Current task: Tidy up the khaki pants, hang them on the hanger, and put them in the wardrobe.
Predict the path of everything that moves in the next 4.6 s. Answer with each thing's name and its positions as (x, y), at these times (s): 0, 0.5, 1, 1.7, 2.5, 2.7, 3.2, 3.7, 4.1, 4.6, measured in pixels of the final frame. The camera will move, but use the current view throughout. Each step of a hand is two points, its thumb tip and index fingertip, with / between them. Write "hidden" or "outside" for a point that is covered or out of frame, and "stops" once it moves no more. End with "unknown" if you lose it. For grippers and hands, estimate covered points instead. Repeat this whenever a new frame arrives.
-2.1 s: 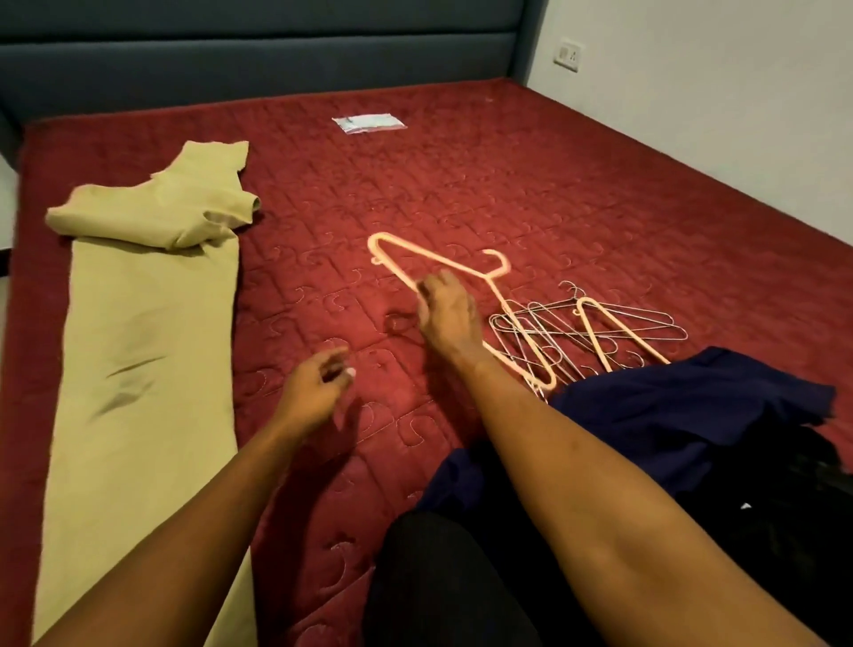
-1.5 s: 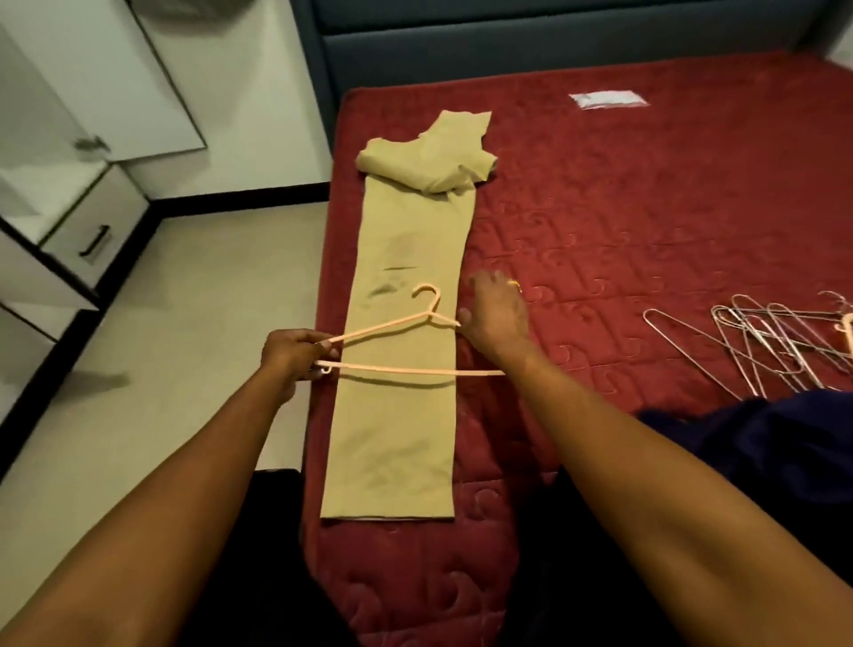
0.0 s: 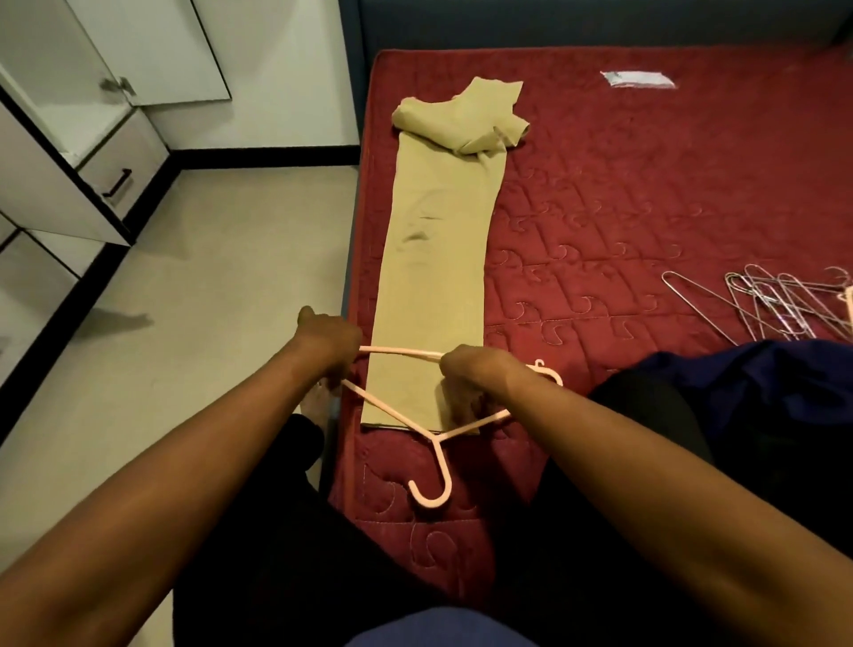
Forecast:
khaki pants: (436, 247) (439, 250) (445, 204) (446, 203) (448, 195) (448, 196) (453, 163) (451, 158) (451, 158) (450, 170)
peach plastic hanger: (435, 432) (444, 437) (451, 368) (470, 343) (470, 343) (470, 343) (470, 343) (454, 290) (435, 281) (436, 279)
left hand: (337, 391)/(342, 360) (372, 358)/(383, 365) (377, 307)/(368, 299) (418, 186)/(411, 187) (423, 139)/(421, 143) (428, 145)/(418, 148) (436, 199)/(428, 180) (377, 233)/(373, 221) (363, 207)/(359, 210) (442, 153)/(443, 148)
right hand: (462, 401)/(467, 390) (438, 376)/(443, 372) (460, 237)/(458, 234) (470, 189)/(475, 182) (484, 142)/(485, 140) (484, 150)/(487, 151) (462, 203)/(469, 195) (520, 240)/(519, 236) (508, 231)/(503, 229) (505, 115)/(505, 124)

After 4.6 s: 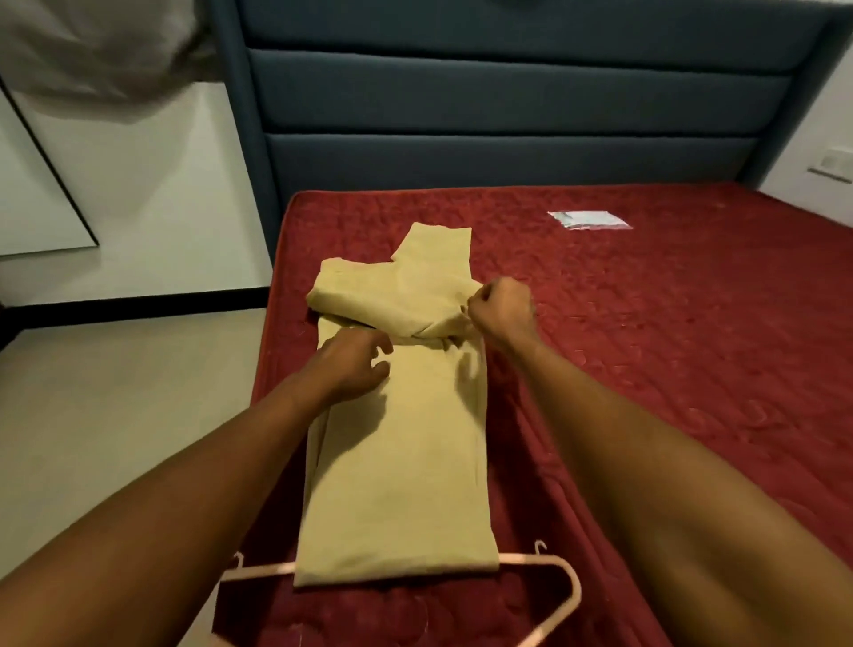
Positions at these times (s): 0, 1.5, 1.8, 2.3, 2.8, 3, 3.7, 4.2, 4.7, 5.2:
khaki pants: (403, 394) (404, 390) (394, 391) (394, 449) (380, 512) (392, 487) (401, 485) (390, 485) (394, 498) (395, 517)
peach plastic hanger: (546, 562) (546, 562) (546, 562) (546, 562) (546, 562) (546, 562) (546, 562) outside outside outside
left hand: (386, 367)/(387, 354) (391, 367)/(382, 384) (298, 358)/(319, 370) (337, 494)/(311, 459) outside (252, 544)/(253, 557) (293, 591)/(279, 557) outside outside outside
right hand: (479, 305)/(479, 314) (455, 247)/(453, 249) (431, 352)/(430, 360) (411, 565)/(382, 525) (447, 515)/(445, 524) (502, 399)/(464, 379) outside outside (540, 575)/(516, 594) outside

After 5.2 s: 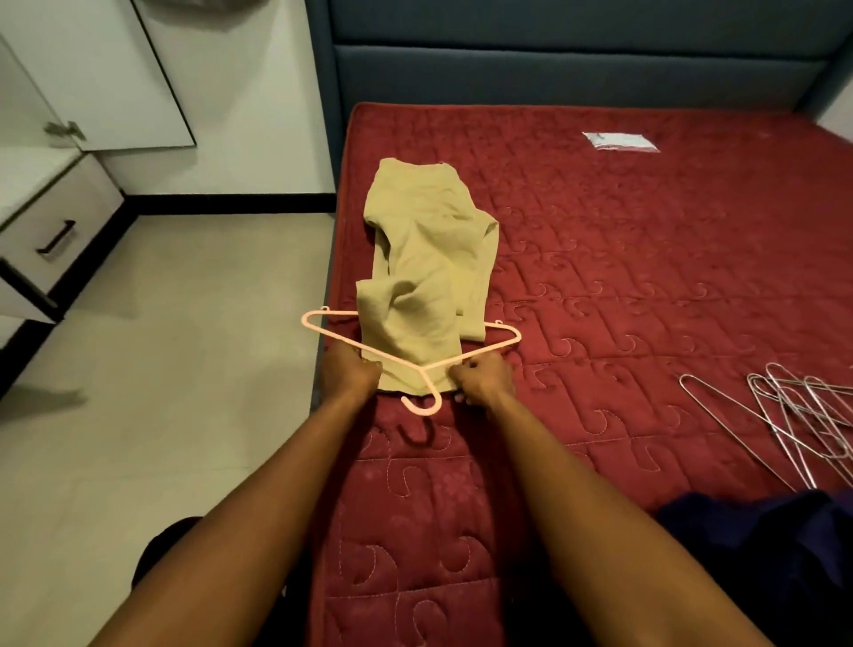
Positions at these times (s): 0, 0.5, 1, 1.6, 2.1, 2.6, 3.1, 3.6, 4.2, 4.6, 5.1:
khaki pants: (426, 273) (426, 322) (425, 339) (425, 345) (424, 350) (425, 309) (427, 297) (424, 313) (429, 313) (429, 338) (425, 358)
left hand: (378, 364)/(366, 359) (365, 470)/(347, 465) (373, 450)/(346, 463) (358, 433)/(347, 442) (367, 370)/(348, 395) (386, 258)/(368, 256) (390, 227)/(368, 221) (374, 253)/(364, 251) (389, 285)/(372, 275) (391, 304)/(362, 297) (368, 404)/(353, 410)
right hand: (455, 372)/(457, 385) (463, 485)/(466, 484) (469, 456)/(478, 461) (472, 450)/(476, 457) (490, 412)/(489, 422) (489, 269)/(486, 274) (508, 229)/(512, 230) (485, 249)/(491, 265) (478, 282)/(482, 284) (506, 312)/(515, 303) (474, 423)/(480, 425)

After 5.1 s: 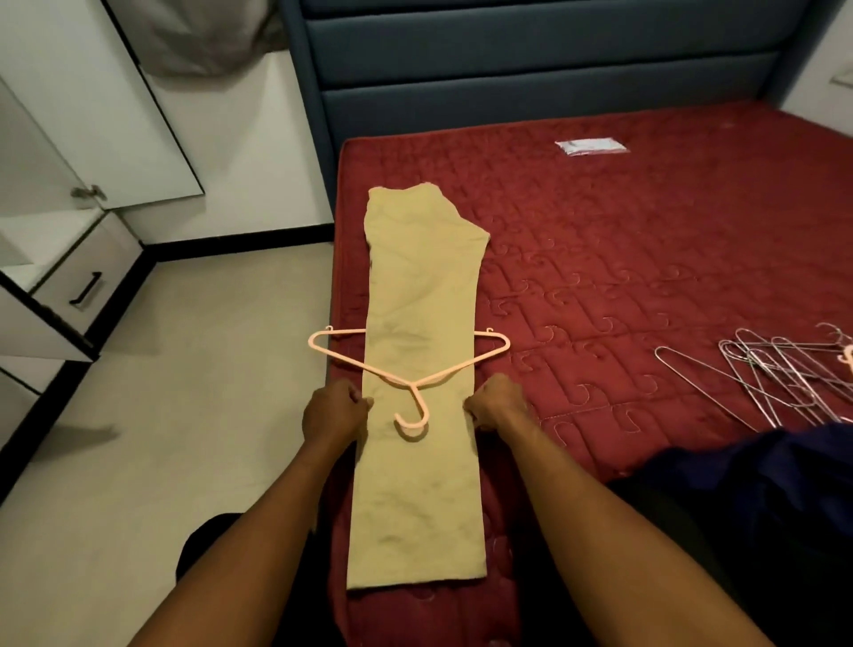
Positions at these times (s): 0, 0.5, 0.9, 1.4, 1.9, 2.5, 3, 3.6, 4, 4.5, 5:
khaki pants: (420, 354) (420, 355) (423, 351) (421, 323) (358, 5) outside outside outside outside outside outside
peach plastic hanger: (412, 384) (412, 384) (414, 387) (412, 194) outside outside outside outside outside outside outside
left hand: (372, 397)/(360, 403) (366, 400)/(351, 387) (369, 381)/(377, 369) (363, 220)/(364, 222) outside outside outside outside outside outside outside
right hand: (468, 407)/(475, 409) (479, 392)/(478, 377) (447, 384)/(442, 377) (460, 213)/(440, 219) outside outside outside outside outside outside outside

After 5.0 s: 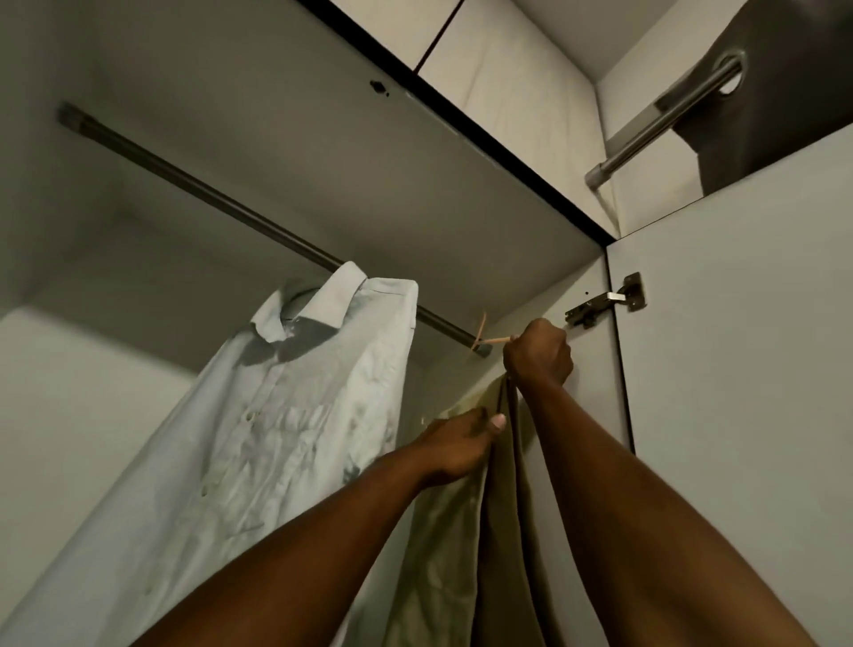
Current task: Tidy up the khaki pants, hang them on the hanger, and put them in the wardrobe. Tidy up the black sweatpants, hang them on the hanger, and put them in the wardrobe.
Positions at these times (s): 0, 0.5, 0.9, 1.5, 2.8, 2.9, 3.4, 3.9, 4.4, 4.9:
khaki pants: (473, 534) (462, 590) outside outside hidden hidden hidden hidden hidden hidden
peach plastic hanger: (480, 341) (472, 370) (476, 389) hidden hidden hidden hidden hidden hidden hidden
left hand: (503, 411)/(488, 407) (512, 447)/(490, 437) (518, 527)/(494, 496) unknown
right hand: (514, 342)/(521, 344) (513, 367)/(521, 369) (546, 456)/(564, 442) unknown

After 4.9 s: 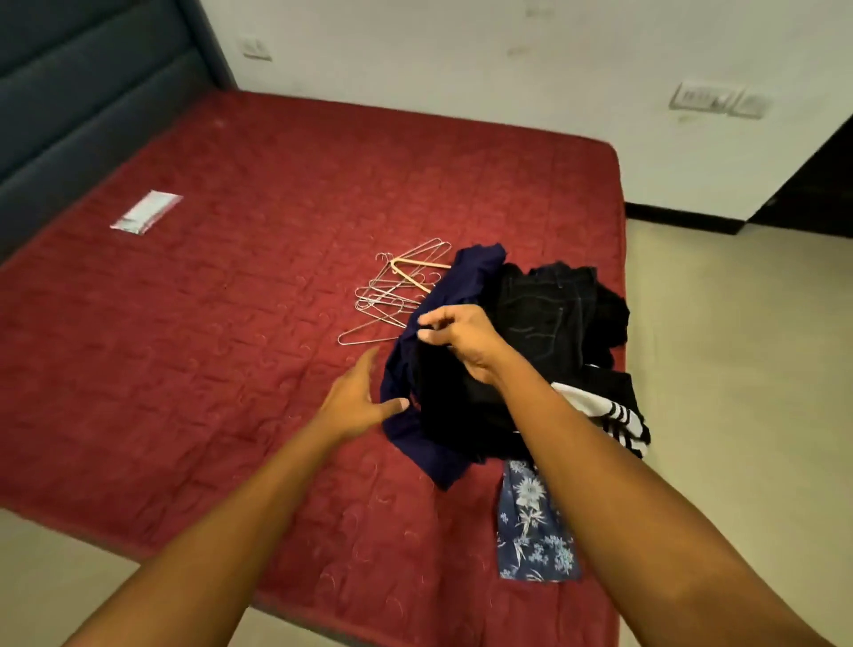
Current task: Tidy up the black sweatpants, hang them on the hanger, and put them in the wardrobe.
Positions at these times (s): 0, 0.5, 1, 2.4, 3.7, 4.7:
black sweatpants with white stripes: (473, 400) (339, 453) (32, 426) outside outside (122, 413)
left hand: (406, 407)/(375, 351) (209, 377)/(202, 380) outside outside outside (1, 457)/(12, 467)
right hand: (418, 343)/(417, 328) (261, 409)/(251, 355) outside outside (9, 261)/(32, 264) (153, 326)/(149, 324)

